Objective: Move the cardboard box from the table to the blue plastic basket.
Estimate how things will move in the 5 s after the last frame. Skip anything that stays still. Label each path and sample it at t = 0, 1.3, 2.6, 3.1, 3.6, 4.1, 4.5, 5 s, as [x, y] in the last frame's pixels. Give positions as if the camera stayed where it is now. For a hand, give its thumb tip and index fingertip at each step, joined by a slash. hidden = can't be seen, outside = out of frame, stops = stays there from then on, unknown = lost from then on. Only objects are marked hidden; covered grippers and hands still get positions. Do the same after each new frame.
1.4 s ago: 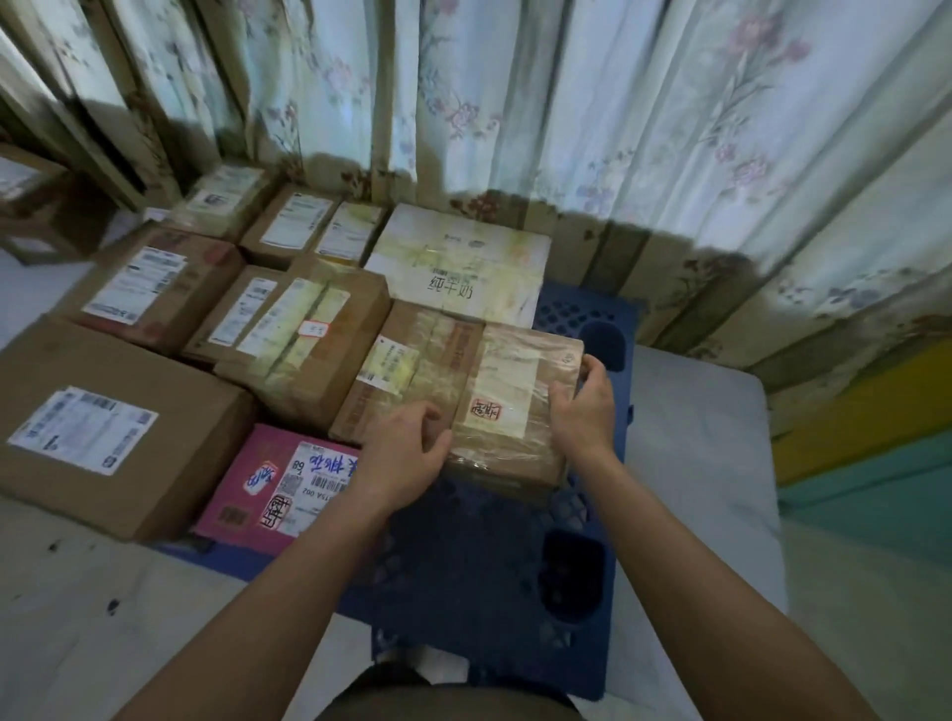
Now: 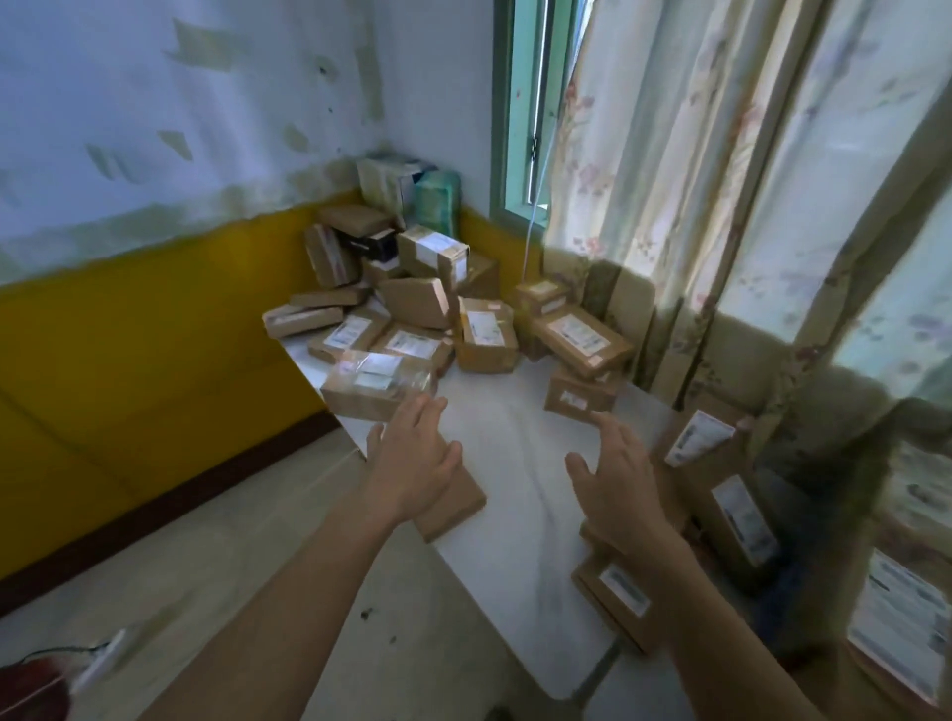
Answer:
small brown box with label and red-blue sticker: [580, 394] [585, 370] hidden hidden hidden hidden hidden outside
left hand: [454, 438]/[442, 395] [562, 361]/[561, 363] outside unknown
right hand: [568, 452]/[590, 413] [589, 355]/[613, 362] unknown

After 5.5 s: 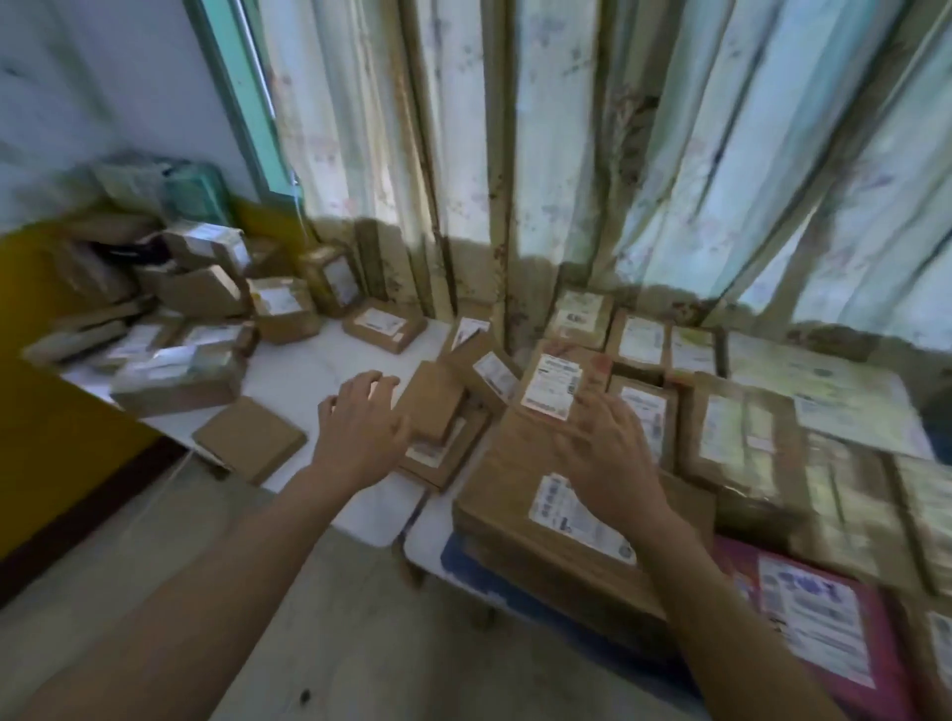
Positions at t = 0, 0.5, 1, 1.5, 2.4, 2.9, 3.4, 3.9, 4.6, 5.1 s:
small brown box with label and yellow tape: [283, 308] [283, 308] [283, 308] [282, 299] [368, 273] [679, 386] outside outside outside outside
left hand: [404, 410]/[395, 382] [176, 334]/[162, 310] [204, 281]/[198, 272] [259, 294]/[255, 304] [334, 275]/[343, 286] [627, 368]/[626, 386] [913, 385]/[904, 404] outside outside [925, 407]/[898, 381]
right hand: [554, 431]/[572, 396] [293, 339]/[312, 306] [278, 290]/[294, 279] [289, 299]/[312, 300] [360, 303]/[391, 292] [650, 460]/[709, 470] outside outside outside outside

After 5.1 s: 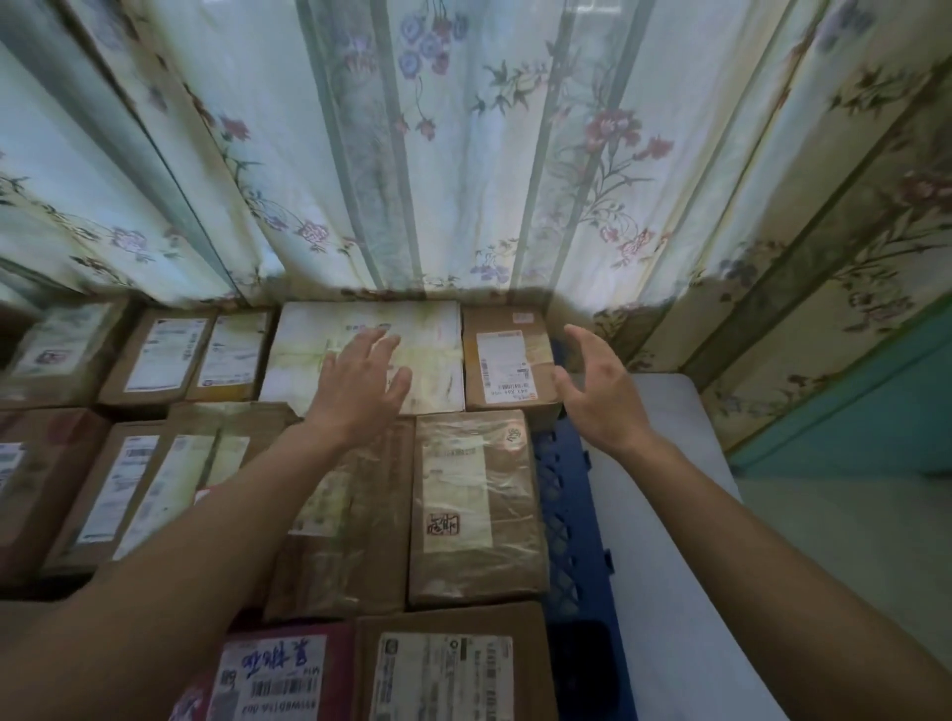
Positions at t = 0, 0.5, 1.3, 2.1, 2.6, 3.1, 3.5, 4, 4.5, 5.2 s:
left hand: [405, 367]/[395, 336] [66, 439]/[50, 382] outside outside outside outside outside outside outside outside
right hand: [555, 365]/[570, 327] [287, 429]/[303, 356] outside outside outside outside outside outside outside outside

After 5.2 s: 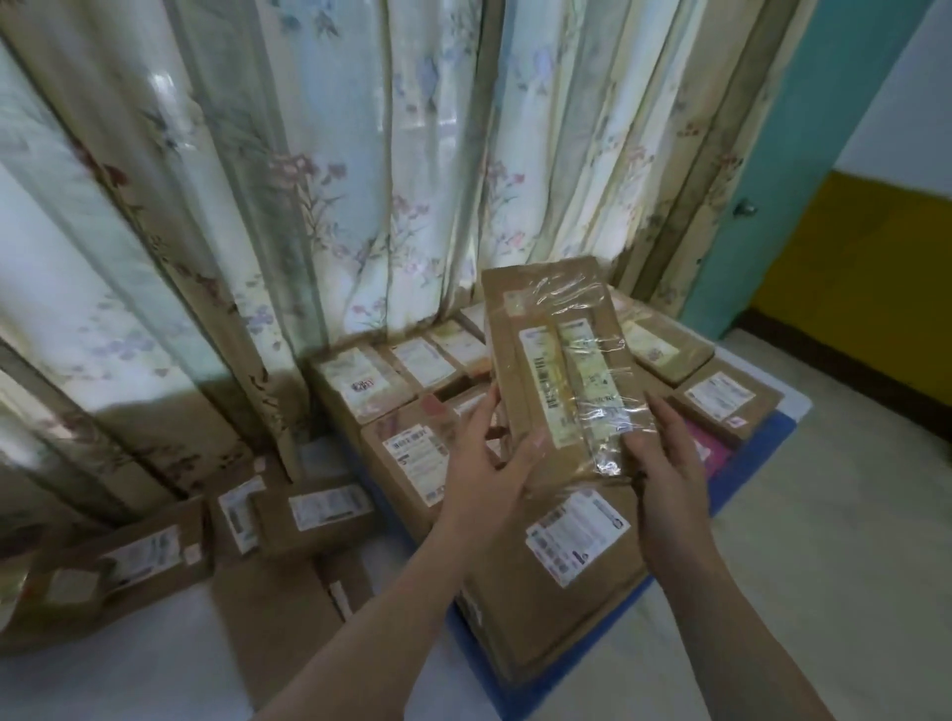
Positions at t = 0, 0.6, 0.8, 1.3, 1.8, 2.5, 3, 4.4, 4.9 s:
long brown box with yellowish tape: [565, 372] [470, 315] [454, 317] [440, 298] [451, 310] [445, 311] [435, 298] [399, 313] [399, 313]
left hand: [543, 427]/[510, 379] [457, 341]/[438, 330] [431, 301]/[366, 326] [420, 317]/[409, 323] [429, 340]/[409, 338] [424, 337]/[403, 346] [406, 334]/[390, 332] [129, 542]/[56, 520] outside
right hand: [630, 429]/[648, 389] [528, 313]/[518, 299] [511, 272]/[502, 268] [486, 245]/[479, 243] [476, 243]/[478, 256] [480, 275]/[477, 263] [471, 270]/[473, 247] [277, 389]/[254, 349] outside

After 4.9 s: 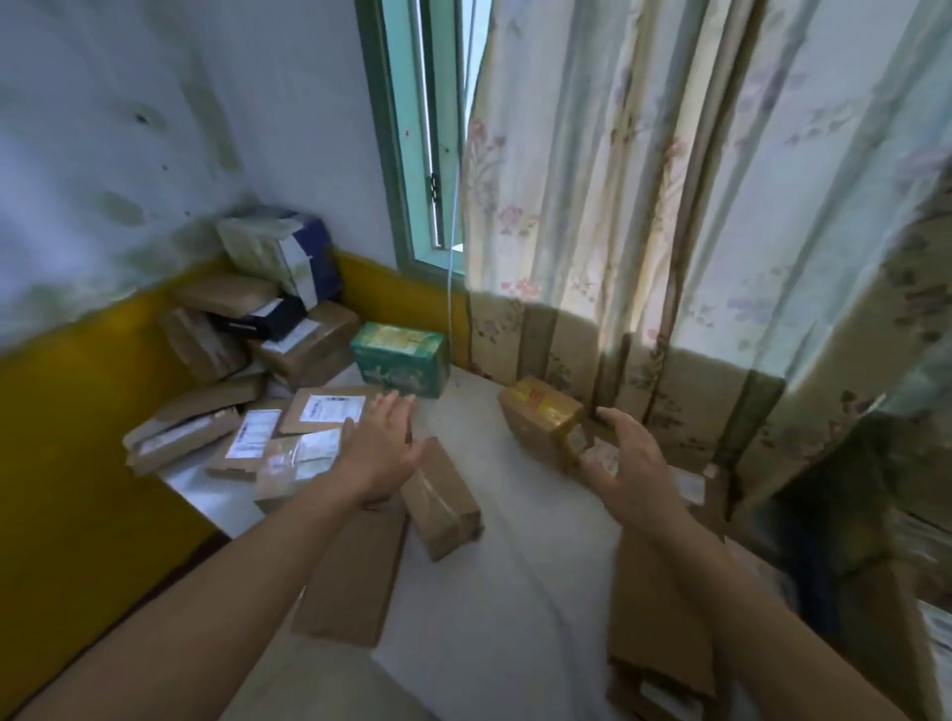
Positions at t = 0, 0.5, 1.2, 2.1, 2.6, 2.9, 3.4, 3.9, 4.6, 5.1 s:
green box with airplane print: [400, 358] [400, 358] [402, 337] [779, 490] outside outside outside outside outside outside
left hand: [422, 434]/[408, 391] [347, 387]/[337, 364] [364, 326]/[365, 331] [659, 456]/[681, 404] outside outside outside outside outside outside
right hand: [583, 458]/[600, 418] [452, 393]/[470, 365] [429, 332]/[437, 332] [899, 609]/[942, 573] outside outside outside outside outside outside

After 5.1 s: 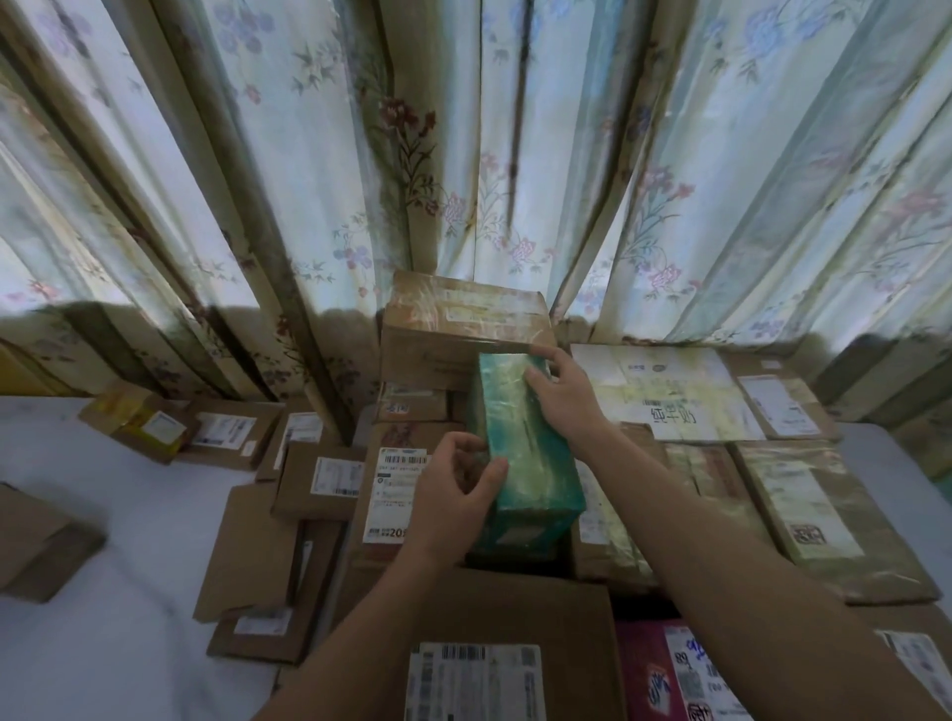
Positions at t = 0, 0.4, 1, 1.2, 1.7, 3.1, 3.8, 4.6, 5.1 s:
green box with airplane print: [524, 450] [505, 463] [473, 495] stops
glossy brown box with white label and yellow mark: outside outside outside outside outside outside outside [192, 655] [630, 418]
left hand: [501, 460]/[489, 449] [467, 456]/[461, 451] [265, 432]/[265, 413] [61, 476]/[65, 442] outside outside outside [25, 508]/[99, 462] [460, 351]/[491, 296]
right hand: [528, 364]/[527, 348] [512, 383]/[517, 360] [431, 380]/[443, 347] [248, 411]/[265, 372] outside outside outside outside [719, 617]/[845, 614]

